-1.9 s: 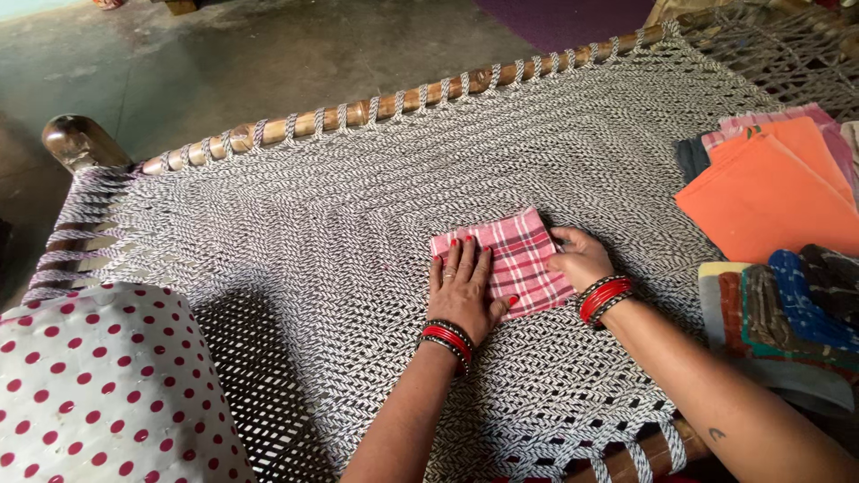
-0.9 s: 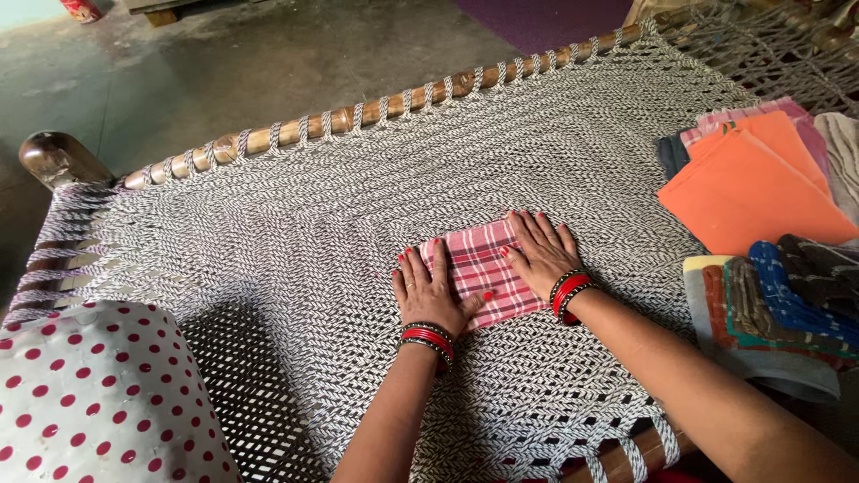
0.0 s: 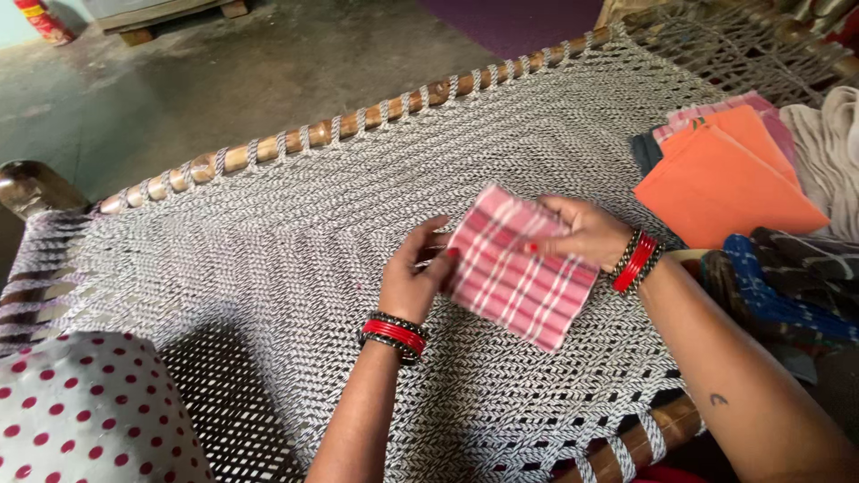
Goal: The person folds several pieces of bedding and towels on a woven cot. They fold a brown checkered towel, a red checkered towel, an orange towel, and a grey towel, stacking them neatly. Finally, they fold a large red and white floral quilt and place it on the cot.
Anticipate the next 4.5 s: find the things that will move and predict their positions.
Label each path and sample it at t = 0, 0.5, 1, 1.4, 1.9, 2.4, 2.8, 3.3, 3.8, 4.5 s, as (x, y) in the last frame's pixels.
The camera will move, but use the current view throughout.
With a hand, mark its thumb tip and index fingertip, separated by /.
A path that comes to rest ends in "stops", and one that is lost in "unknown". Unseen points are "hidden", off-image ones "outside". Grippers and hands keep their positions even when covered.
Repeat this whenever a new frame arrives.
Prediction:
small red checkered cloth: (519, 267) (559, 230) (651, 319) stops
stack of brown checkered and blue cloths: (785, 288) (785, 288) (785, 288) (731, 289) (720, 284) (723, 284) (742, 269) (598, 180) (561, 219) (583, 219)
light grey cloth with yellow trim: (765, 346) (765, 346) (765, 346) (765, 346) (765, 346) (765, 346) (765, 346) (765, 346) (765, 346) (720, 311)
left hand: (449, 259)/(445, 225) (446, 287)/(450, 266) (433, 283)/(437, 252) (476, 342)/(483, 308) (471, 337)/(476, 312) (471, 337)/(479, 316) (470, 336)/(476, 314) stops
right hand: (537, 245)/(526, 216) (578, 223)/(606, 194) (601, 234)/(617, 185) (711, 341)/(724, 227) (707, 340)/(735, 254) (704, 332)/(729, 256) (729, 308)/(761, 240) (585, 223)/(615, 149) (551, 261)/(550, 202) (638, 336)/(690, 282)

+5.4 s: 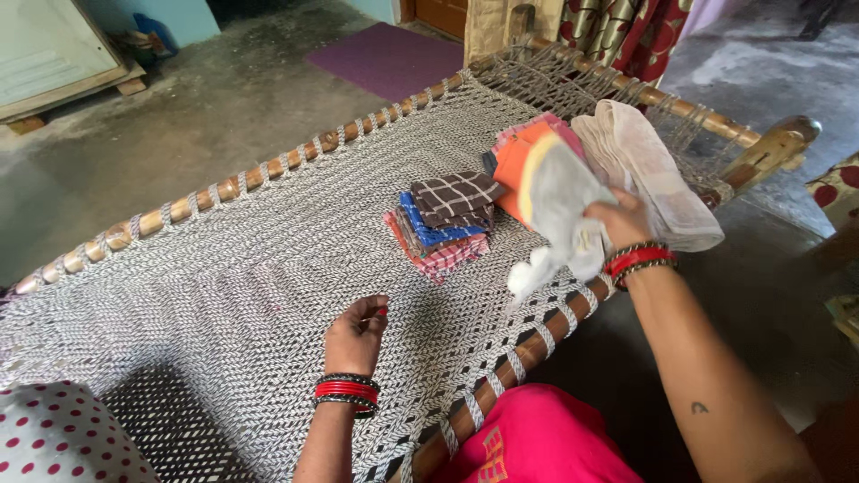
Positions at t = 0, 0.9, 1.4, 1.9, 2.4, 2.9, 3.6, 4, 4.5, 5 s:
small red checkered cloth: (444, 258) (444, 258) (444, 258) (453, 247) (452, 261) (489, 258) outside outside outside outside
stack of brown checkered and blue cloths: (444, 209) (444, 209) (444, 209) (436, 250) (436, 261) (458, 254) outside outside outside outside
light grey cloth with yellow trim: (561, 208) (443, 196) (455, 195) (442, 208) (439, 219) (455, 197) outside outside outside outside
left hand: (380, 315)/(383, 301) (385, 320)/(390, 307) (383, 317)/(380, 312) (425, 218)/(375, 240) (419, 230)/(405, 260) (431, 213)/(433, 239) outside outside outside outside
right hand: (587, 209)/(583, 196) (427, 228)/(430, 192) (525, 169)/(505, 185) (478, 206)/(471, 220) (484, 232)/(473, 238) (500, 201)/(492, 208) outside outside outside outside

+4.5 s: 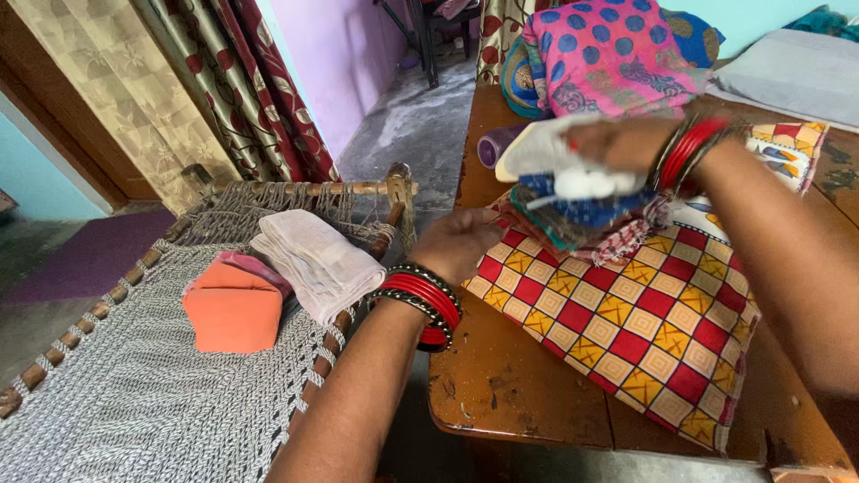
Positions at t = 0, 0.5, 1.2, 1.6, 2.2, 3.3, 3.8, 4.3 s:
orange towel: (234, 309) (234, 309) (256, 329) (250, 332) (176, 470) outside outside outside
beige terry towel: (315, 263) (315, 263) (315, 263) (315, 263) (315, 263) outside outside outside
left hand: (500, 232)/(500, 223) (409, 231)/(412, 214) (233, 396)/(235, 391) (237, 413)/(249, 416) outside/(186, 479) outside outside outside
right hand: (581, 142)/(565, 133) (552, 95)/(545, 66) (305, 319)/(311, 299) (280, 342)/(290, 320) (328, 343)/(320, 278) outside outside (127, 472)/(118, 465)

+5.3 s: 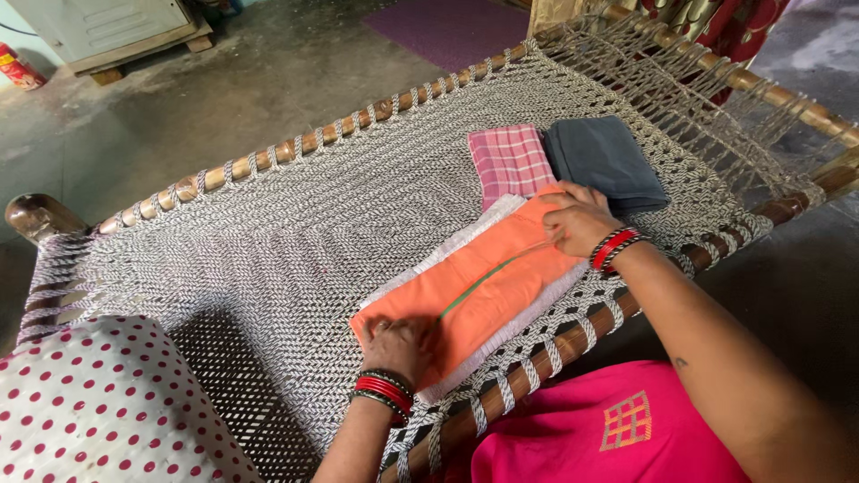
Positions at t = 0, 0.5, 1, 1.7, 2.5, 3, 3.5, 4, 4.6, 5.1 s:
orange towel: (470, 286) (464, 283) (460, 283) (379, 273) (254, 353) stops
beige terry towel: (497, 326) (497, 326) (481, 329) (409, 318) (418, 334) stops
pink checkered towel: (511, 164) (511, 164) (511, 164) (511, 164) (492, 163) (484, 126) (362, 293) (326, 305) (368, 286) (371, 291)
left hand: (437, 347)/(421, 333) (384, 326)/(354, 306) (404, 320)/(403, 319) (302, 301)/(296, 305) (344, 302)/(331, 278) (346, 294)/(342, 275) (334, 281)/(354, 264) (375, 282)/(357, 253) (373, 297)/(359, 258) (273, 338)/(255, 316)
right hand: (562, 241)/(554, 233) (546, 212)/(566, 181) (535, 231)/(549, 237) (478, 226)/(478, 219) (512, 217)/(504, 185) (538, 92)/(540, 90) (442, 229)/(434, 233) (375, 305)/(369, 270) (431, 258)/(420, 239) (486, 213)/(477, 198)

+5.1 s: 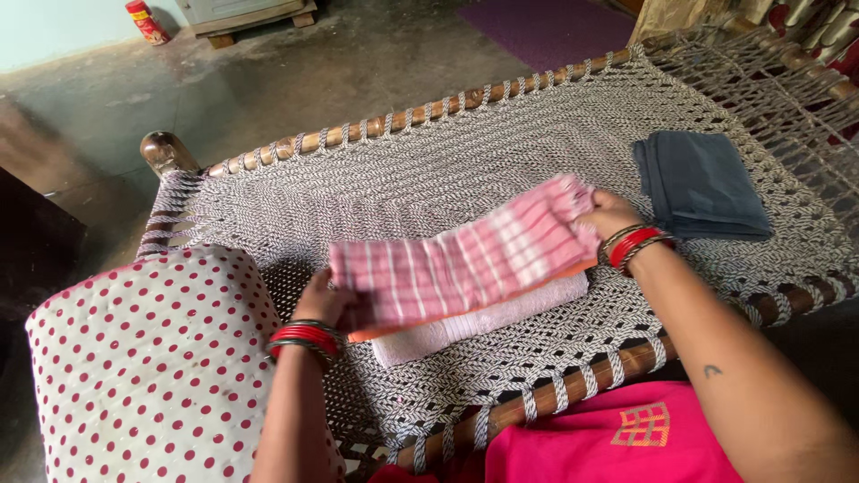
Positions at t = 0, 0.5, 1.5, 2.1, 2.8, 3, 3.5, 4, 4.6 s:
dark grey cloth: (701, 185) (701, 185) (701, 185) (696, 191) (713, 167) (690, 188) (669, 288) (595, 281) (610, 251)
left hand: (352, 293)/(338, 271) (374, 286)/(353, 247) (406, 278)/(359, 252) (424, 246)/(398, 217) (431, 247)/(420, 219) (500, 261)/(484, 223) (607, 250)/(591, 187) (408, 269)/(399, 245) (338, 352)/(334, 340)
right hand: (574, 216)/(567, 200) (560, 219)/(563, 183) (547, 239)/(552, 205) (663, 222)/(682, 209) (805, 120)/(813, 102) (820, 67)/(813, 54) (629, 109)/(622, 107) unknown

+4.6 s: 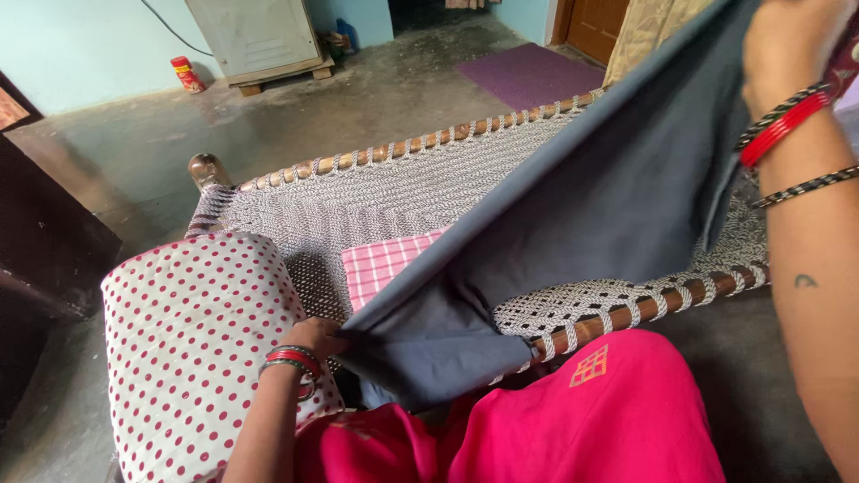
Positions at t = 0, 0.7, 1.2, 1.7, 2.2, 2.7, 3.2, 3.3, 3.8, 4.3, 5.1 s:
dark grey cloth: (550, 221) (493, 265) (490, 264) (485, 276) (502, 242) (579, 174) (565, 177) (565, 171) (482, 170) (471, 163) (466, 136)
left hand: (342, 336)/(338, 328) (472, 187)/(462, 180) (400, 255)/(386, 239) (443, 207)/(444, 189) (465, 247)/(441, 228) (448, 299)/(445, 277) (419, 273)/(391, 236) (400, 253)/(378, 224) (316, 170)/(300, 171) (304, 152)/(288, 173) (287, 214)/(261, 214)
right hand: outside/(774, 2) (520, 191)/(505, 156) (495, 169)/(487, 165) (461, 222)/(454, 208) (537, 123)/(528, 116) outside (671, 20)/(671, 14) (684, 21)/(683, 17) (640, 78)/(637, 67) (631, 61)/(634, 49) (638, 124)/(638, 105)

